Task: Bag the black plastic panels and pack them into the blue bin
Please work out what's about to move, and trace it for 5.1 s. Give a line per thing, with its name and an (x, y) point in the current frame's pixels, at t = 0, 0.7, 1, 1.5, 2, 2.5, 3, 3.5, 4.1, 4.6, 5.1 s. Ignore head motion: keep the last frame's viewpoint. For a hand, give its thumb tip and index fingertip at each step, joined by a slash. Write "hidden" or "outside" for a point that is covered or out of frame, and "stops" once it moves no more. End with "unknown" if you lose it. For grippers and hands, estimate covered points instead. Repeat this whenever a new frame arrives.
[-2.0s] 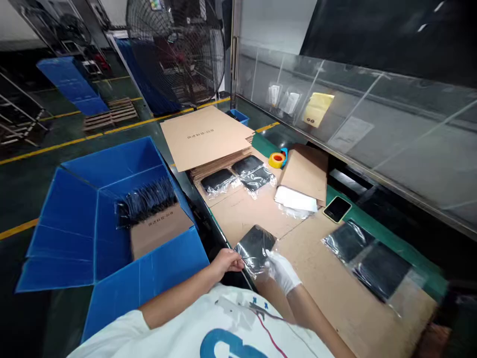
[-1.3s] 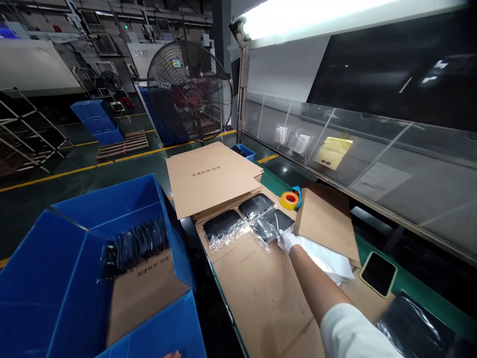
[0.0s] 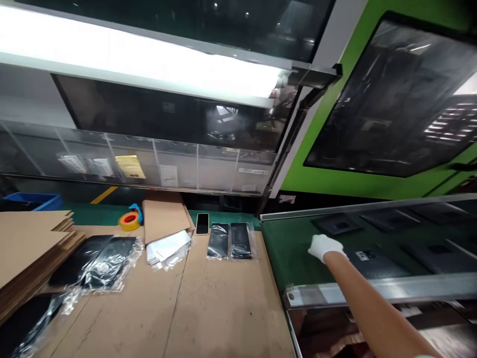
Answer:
black perforated plastic panel: (370, 264) (354, 259) (251, 350) (200, 320) (204, 343) (213, 322) (218, 333) (213, 319) (214, 321) (206, 296) (186, 248)

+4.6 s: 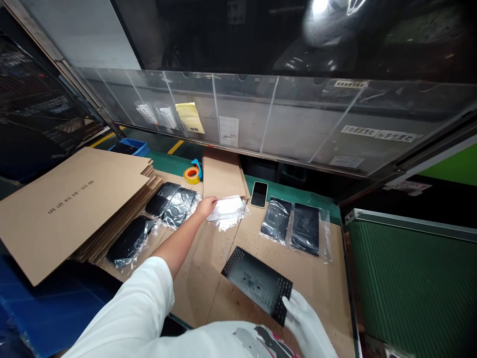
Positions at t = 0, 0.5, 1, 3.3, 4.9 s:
black perforated plastic panel: (256, 282) (240, 223) (237, 223) (224, 322) outside
clear plastic bag: (226, 210) (227, 208) (229, 209) (224, 318) outside
left hand: (215, 203)/(218, 202) (218, 205)/(221, 206) (216, 210)/(223, 206) (208, 355)/(208, 329) (242, 329)/(238, 325)
right hand: (285, 293)/(279, 284) (259, 230)/(257, 224) (255, 227)/(254, 223) (248, 325)/(253, 295) (244, 333)/(256, 341)

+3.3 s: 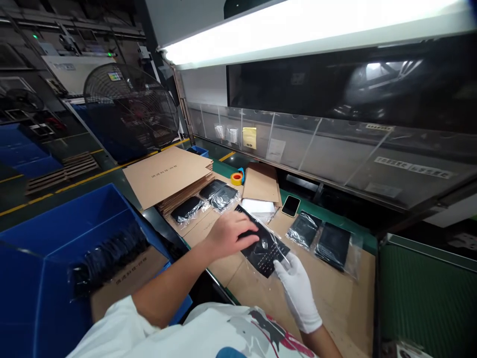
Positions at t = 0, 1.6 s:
black perforated plastic panel: (261, 245) (275, 269)
clear plastic bag: (261, 243) (275, 267)
left hand: (257, 238)/(255, 235) (272, 250)/(268, 252)
right hand: (274, 259)/(278, 250) (275, 245)/(280, 257)

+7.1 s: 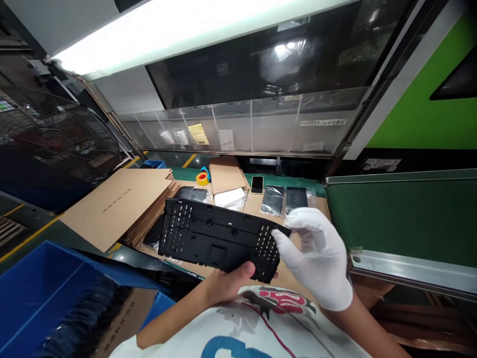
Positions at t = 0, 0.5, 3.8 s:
black perforated plastic panel: (222, 240) (225, 246) (249, 244)
left hand: (251, 261)/(271, 267) (264, 278)/(272, 275) (258, 232)/(268, 226)
right hand: (278, 232)/(283, 226) (279, 239)/(282, 235) unknown

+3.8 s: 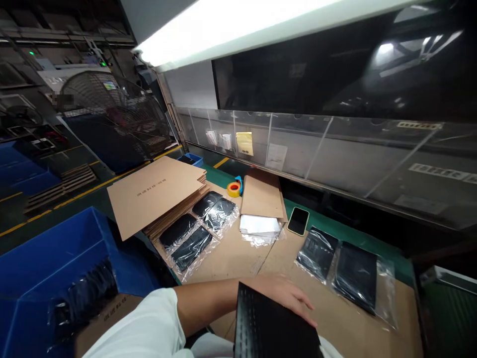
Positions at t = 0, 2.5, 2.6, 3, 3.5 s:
black perforated plastic panel: (274, 326) (291, 337) (295, 345) outside (295, 340)
clear plastic bag: hidden (267, 247) (267, 256) (271, 272) (263, 276)
left hand: (293, 317)/(311, 313) (264, 264)/(266, 267) (263, 279)/(267, 284) (259, 297)/(266, 302) (264, 316)/(272, 315)

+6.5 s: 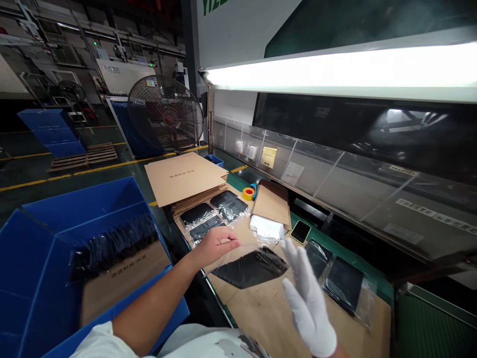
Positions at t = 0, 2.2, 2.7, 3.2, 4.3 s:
black perforated plastic panel: (250, 268) (208, 228) stops
clear plastic bag: (250, 266) (209, 229) stops
bagged black panel: (318, 258) (318, 258) (318, 258) (314, 252) (271, 278)
right hand: (286, 280)/(300, 249) (224, 278)/(228, 281) (230, 304)/(230, 296) (301, 261)/(301, 250) (282, 269)/(283, 267)

